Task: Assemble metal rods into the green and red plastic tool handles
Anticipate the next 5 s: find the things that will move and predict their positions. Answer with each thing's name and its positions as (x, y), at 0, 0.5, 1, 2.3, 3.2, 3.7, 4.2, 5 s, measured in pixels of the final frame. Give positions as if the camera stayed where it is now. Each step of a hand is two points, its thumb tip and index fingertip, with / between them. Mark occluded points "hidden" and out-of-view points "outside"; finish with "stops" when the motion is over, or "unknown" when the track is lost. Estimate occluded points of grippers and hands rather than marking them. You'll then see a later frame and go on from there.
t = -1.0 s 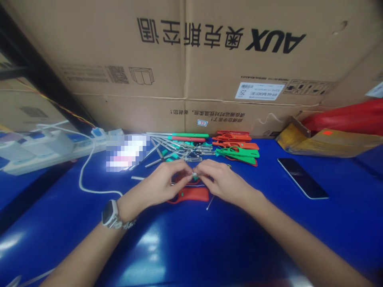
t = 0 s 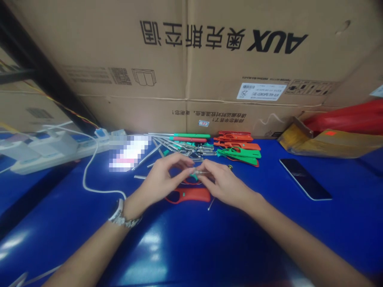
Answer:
left hand: (196, 170)/(195, 167) (198, 169)/(194, 175) (195, 171)/(195, 174) (198, 181)/(197, 184) (201, 183)/(200, 172) (197, 179)/(199, 172) (189, 182)/(191, 174) (184, 181)/(186, 184)
right hand: (201, 177)/(198, 178) (198, 176)/(198, 179) (199, 176)/(199, 178) (201, 181)/(196, 187) (208, 171)/(203, 167) (210, 172)/(200, 166) (209, 172)/(200, 167) (206, 180)/(203, 175)

